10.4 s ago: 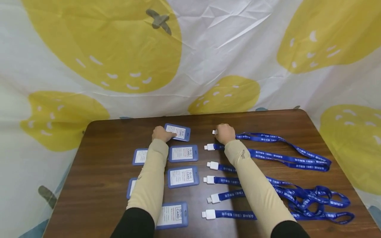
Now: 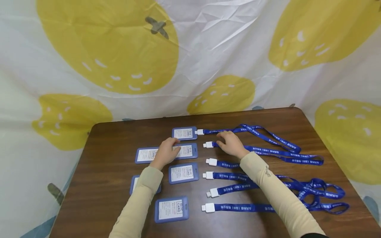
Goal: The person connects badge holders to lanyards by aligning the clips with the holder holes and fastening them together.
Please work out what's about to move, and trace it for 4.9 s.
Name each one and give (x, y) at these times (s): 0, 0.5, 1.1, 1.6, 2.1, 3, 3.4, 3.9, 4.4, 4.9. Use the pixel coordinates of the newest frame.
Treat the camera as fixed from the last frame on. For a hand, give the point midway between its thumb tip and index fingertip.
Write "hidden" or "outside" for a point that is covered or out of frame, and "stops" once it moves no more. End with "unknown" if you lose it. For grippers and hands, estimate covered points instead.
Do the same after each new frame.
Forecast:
blue badge holder: (185, 151) (185, 151) (184, 152) (185, 152) (185, 151) (186, 150) (185, 147) (185, 144) (187, 143) (188, 143)
right hand: (212, 137) (209, 141) (205, 140) stops

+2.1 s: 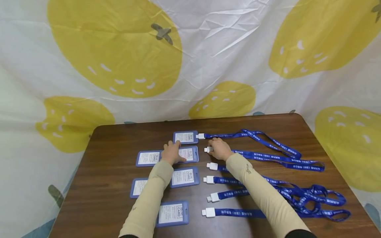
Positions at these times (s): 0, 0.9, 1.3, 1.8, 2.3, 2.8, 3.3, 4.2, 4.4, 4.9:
blue badge holder: (186, 155) (187, 153) (186, 150) (186, 147) (188, 147) stops
left hand: (181, 150) (180, 147) (180, 145) (179, 141) (180, 140) stops

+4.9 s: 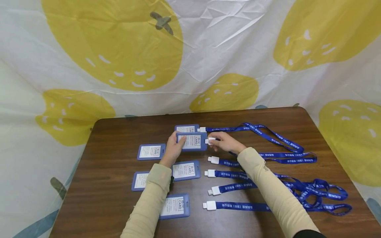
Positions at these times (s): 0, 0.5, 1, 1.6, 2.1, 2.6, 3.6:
left hand: (183, 135) (184, 134) (183, 134) (184, 136) (185, 136) (183, 137) (176, 139)
right hand: (205, 141) (205, 140) (204, 141) (204, 141) (205, 143) (210, 143) (227, 141)

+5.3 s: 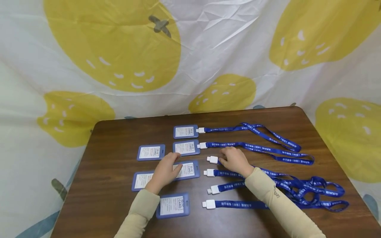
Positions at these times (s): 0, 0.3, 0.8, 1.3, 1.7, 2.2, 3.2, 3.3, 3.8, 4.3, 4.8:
blue badge holder: (185, 170) (185, 170) (185, 170) (185, 170) (185, 170) (186, 169) (187, 169) (188, 168) (187, 163) (190, 162) (190, 162)
left hand: (179, 158) (179, 162) (181, 163) (182, 166) (182, 166) (181, 166) (183, 162) (183, 162) (181, 158) (183, 157) (184, 157)
right hand: (215, 154) (212, 156) (209, 157) (208, 157) (209, 157) (210, 158) (210, 159) (210, 158) (207, 156) (204, 154) (203, 153)

